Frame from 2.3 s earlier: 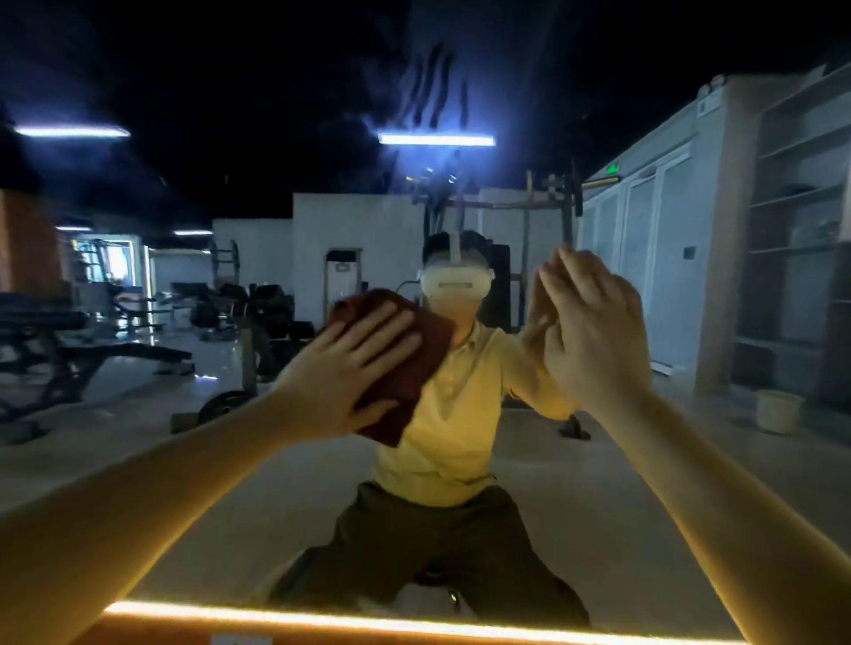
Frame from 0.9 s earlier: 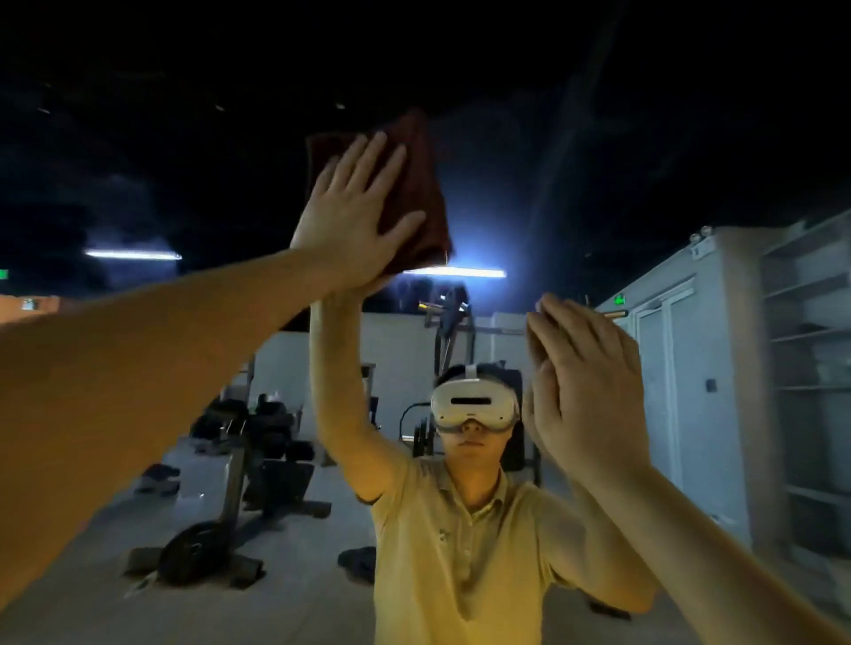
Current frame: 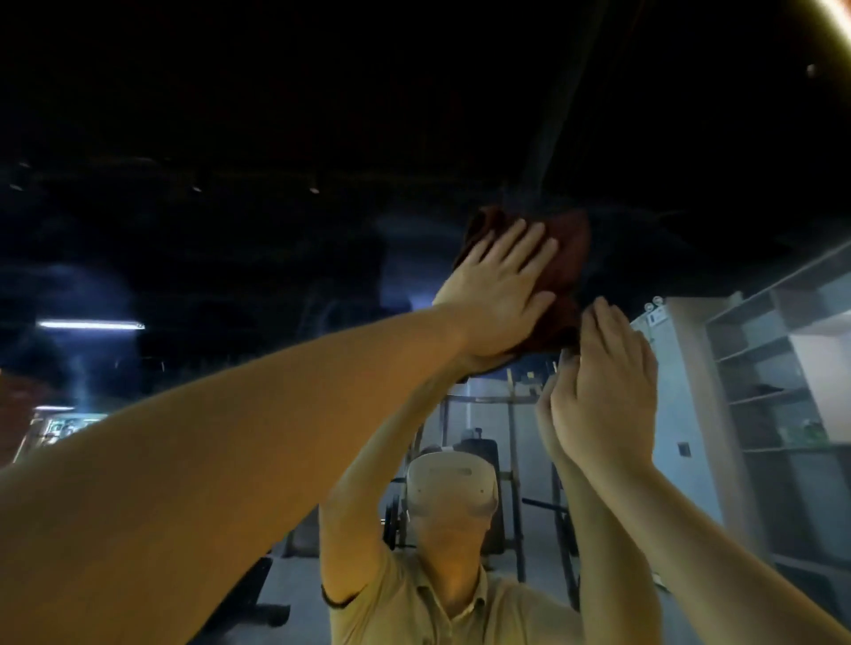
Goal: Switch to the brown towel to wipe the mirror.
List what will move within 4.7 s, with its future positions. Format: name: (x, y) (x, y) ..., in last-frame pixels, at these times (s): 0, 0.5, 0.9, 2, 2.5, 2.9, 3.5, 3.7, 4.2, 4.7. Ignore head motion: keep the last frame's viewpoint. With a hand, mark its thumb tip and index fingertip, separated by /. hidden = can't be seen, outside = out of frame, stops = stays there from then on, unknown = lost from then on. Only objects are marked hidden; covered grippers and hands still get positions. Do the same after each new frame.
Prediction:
brown towel: (524, 277) (462, 247) (345, 238) (486, 409) (423, 296) (513, 473) (557, 469) (505, 289) (408, 346) (498, 424)
left hand: (547, 288)/(544, 235) (498, 250)/(465, 200) (384, 233)/(344, 191) (501, 437)/(504, 363) (460, 309)/(424, 253) (514, 523)/(548, 434) (556, 510)/(591, 436) (534, 309)/(518, 252) (432, 370)/(430, 303) (507, 451)/(513, 375)
right hand: (579, 356)/(592, 313) (556, 364)/(584, 315) (564, 369)/(584, 319) (619, 387)/(598, 345) (586, 448)/(570, 392) (612, 451)/(582, 395) (652, 464)/(627, 403) (632, 463)/(627, 399) (598, 466)/(618, 401) (617, 478)/(622, 405)

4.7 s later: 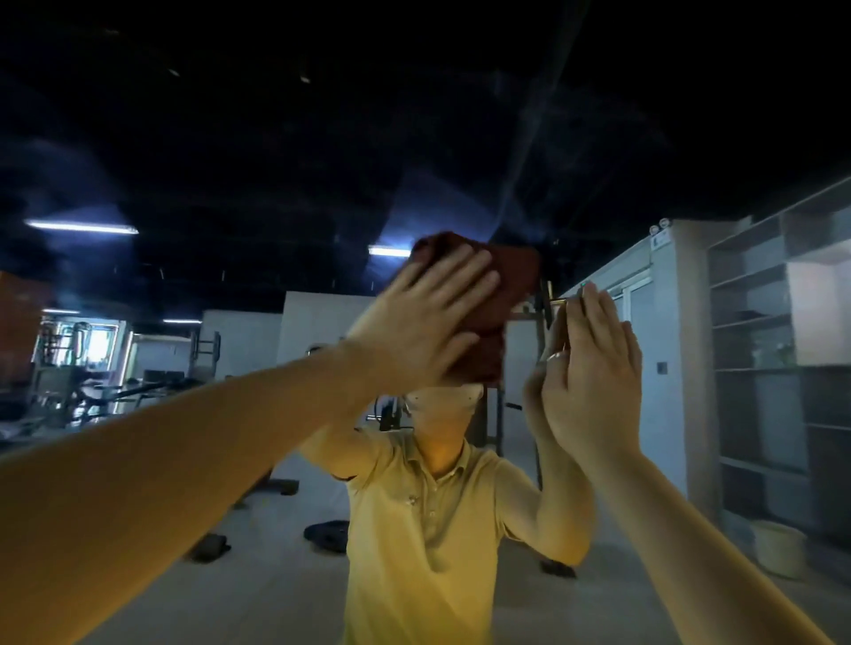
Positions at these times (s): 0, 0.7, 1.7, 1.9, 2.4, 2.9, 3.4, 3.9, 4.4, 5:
brown towel: (468, 306) (499, 361) (362, 477) (230, 559) (353, 638) (463, 623) outside (637, 574) (736, 482) outside
left hand: (474, 328)/(485, 264) (515, 388)/(510, 324) (388, 505)/(378, 433) (268, 587)/(250, 508) outside/(387, 610) outside/(499, 580) outside/(790, 644) (678, 635)/(650, 515) (638, 547)/(628, 469) (574, 370)/(554, 315)
right hand: (564, 351)/(580, 294) (569, 396)/(562, 342) (532, 528)/(532, 462) (541, 603)/(551, 523) (538, 638)/(537, 544) (661, 641)/(664, 551) outside (780, 641)/(756, 563) (702, 469)/(706, 450) (802, 376)/(836, 331)

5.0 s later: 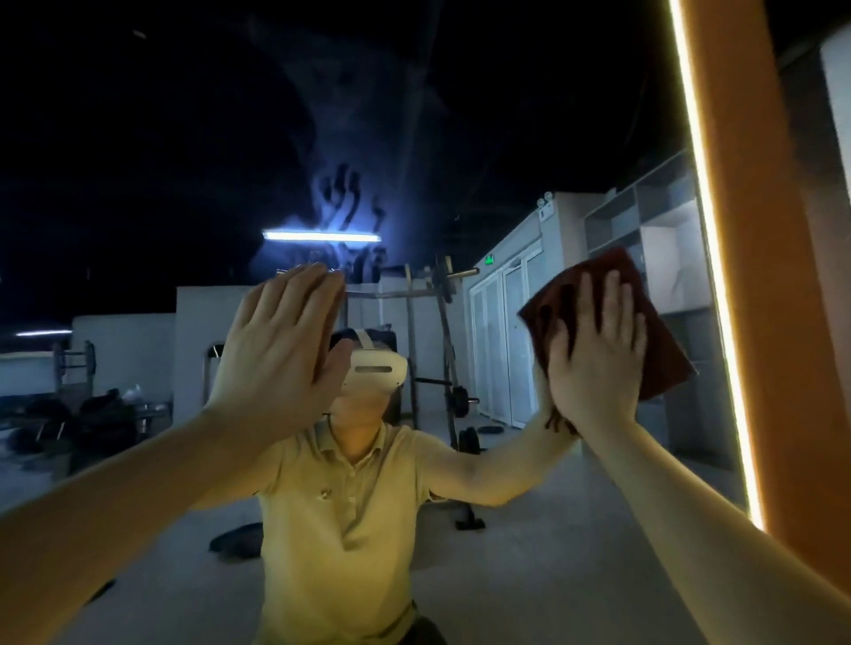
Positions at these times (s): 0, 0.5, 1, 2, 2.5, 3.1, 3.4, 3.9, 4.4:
brown towel: (606, 332) (403, 273) (321, 274) (292, 130) (272, 62) (211, 150) (457, 90) (451, 112) (352, 111)
left hand: (345, 336)/(330, 282) (260, 228)/(245, 184) (210, 213)/(197, 165) (213, 197)/(179, 126) (204, 198)/(166, 129) (150, 170)/(91, 91) (180, 193)/(108, 105) (138, 180)/(108, 138) (118, 202)/(86, 138)
right hand: (559, 319)/(587, 278) (357, 307)/(354, 241) (287, 298)/(274, 236) (227, 139)/(231, 87) (199, 69)/(196, 10) (163, 177)/(130, 123) (397, 78)/(422, 31) (403, 98)/(430, 57) (301, 118)/(313, 69)

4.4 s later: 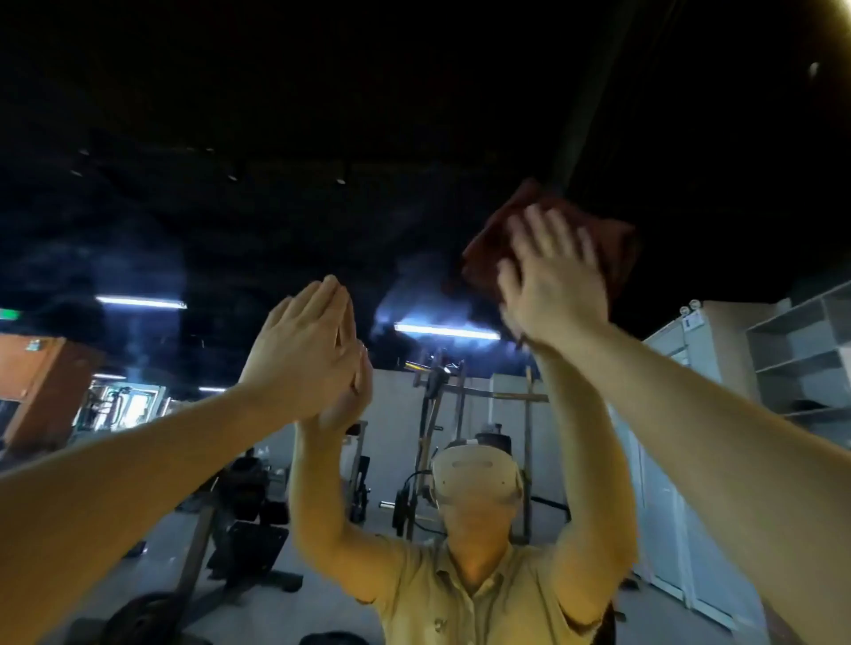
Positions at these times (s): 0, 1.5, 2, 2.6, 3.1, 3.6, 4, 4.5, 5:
brown towel: (551, 255) (558, 340) (597, 268) (480, 207) (617, 241) (702, 313) (643, 459) (503, 447) (452, 357)
left hand: (354, 331)/(340, 280) (409, 379)/(378, 327) (371, 372)/(365, 317) (322, 321)/(310, 276) (419, 353)/(406, 315) (471, 415)/(449, 355) (510, 430)/(481, 367) (422, 404)/(411, 358) (337, 394)/(333, 338)
right hand: (505, 262)/(517, 221) (498, 340)/(521, 290) (526, 260)/(558, 218) (425, 210)/(447, 172) (571, 245)/(581, 201) (652, 316)/(661, 268) (623, 494)/(588, 441) (474, 487)/(453, 435) (414, 373)/(422, 342)

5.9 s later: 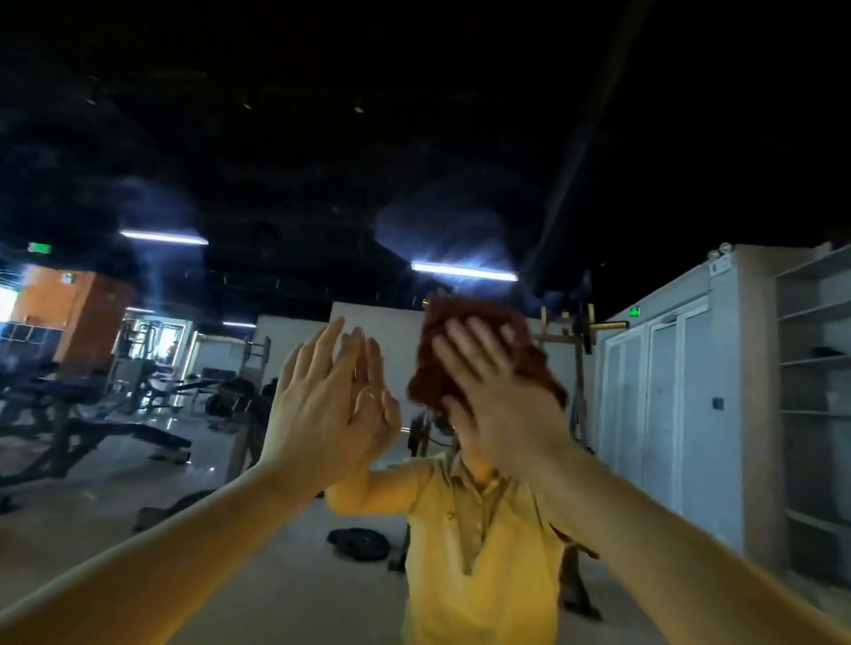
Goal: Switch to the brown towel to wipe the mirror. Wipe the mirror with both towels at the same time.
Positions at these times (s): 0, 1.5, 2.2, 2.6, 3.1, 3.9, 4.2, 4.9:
brown towel: (484, 367) outside hidden hidden hidden outside outside outside
left hand: (366, 383)/(358, 332) outside unknown
right hand: (448, 391)/(447, 335) outside unknown

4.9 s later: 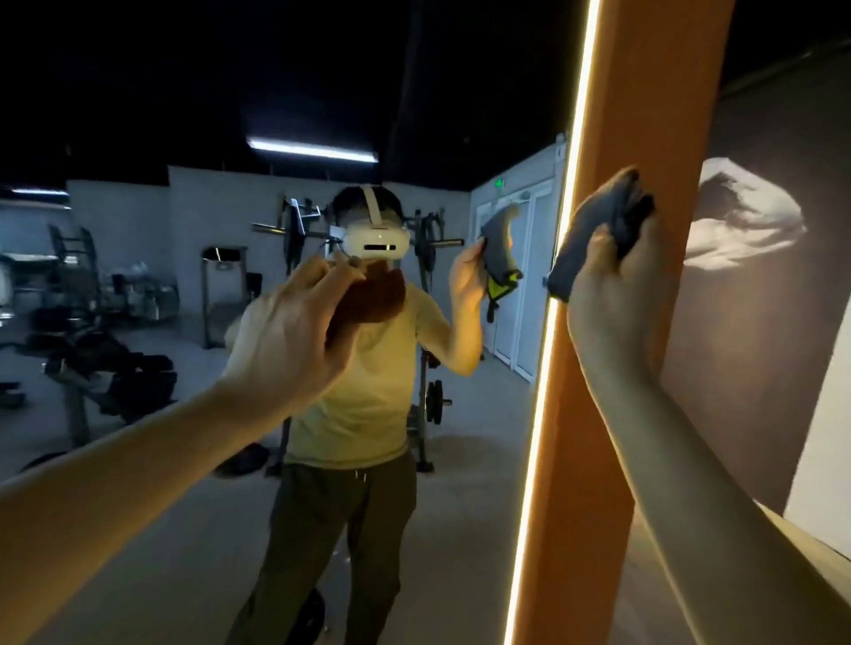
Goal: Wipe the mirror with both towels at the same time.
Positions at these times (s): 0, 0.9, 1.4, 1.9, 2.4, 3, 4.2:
brown towel: (356, 301) (305, 187) (302, 188) (292, 184) (284, 187) (283, 197) (338, 351)
dark gray towel with green underside: (598, 237) (475, 262) (466, 279) (453, 258) (448, 228) (434, 249) (468, 417)
left hand: (353, 323)/(350, 283) (361, 226)/(357, 181) (361, 223)/(363, 177) (351, 206)/(345, 165) (341, 201)/(334, 160) (342, 216)/(341, 177) (380, 371)/(389, 332)
right hand: (604, 231)/(608, 208) (431, 288)/(448, 239) (428, 313)/(432, 265) (423, 294)/(411, 247) (414, 268)/(404, 217) (401, 288)/(386, 242) (449, 444)/(433, 414)

